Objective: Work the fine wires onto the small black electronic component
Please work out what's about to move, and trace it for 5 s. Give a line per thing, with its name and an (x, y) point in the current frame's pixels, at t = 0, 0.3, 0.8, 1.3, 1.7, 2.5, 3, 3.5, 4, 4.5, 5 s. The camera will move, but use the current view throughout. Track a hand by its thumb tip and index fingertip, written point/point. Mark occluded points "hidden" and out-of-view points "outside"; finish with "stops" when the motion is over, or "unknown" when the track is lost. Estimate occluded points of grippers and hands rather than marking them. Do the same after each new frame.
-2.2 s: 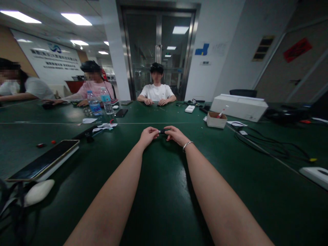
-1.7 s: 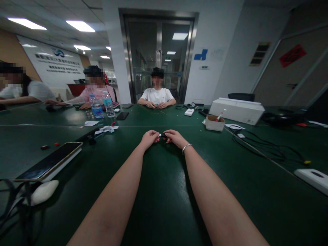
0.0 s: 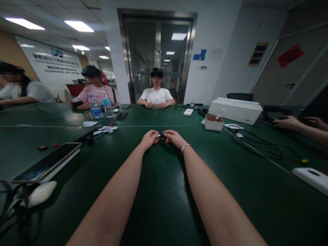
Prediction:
left hand: (158, 133)/(158, 134) (158, 134)/(158, 136) (157, 132)/(157, 139) (155, 132)/(157, 138) (154, 133)/(156, 138) (156, 132)/(157, 139) (156, 132)/(157, 141) (156, 132)/(157, 141) (156, 132)/(157, 141) (158, 132)/(157, 139) (160, 135)/(160, 134)

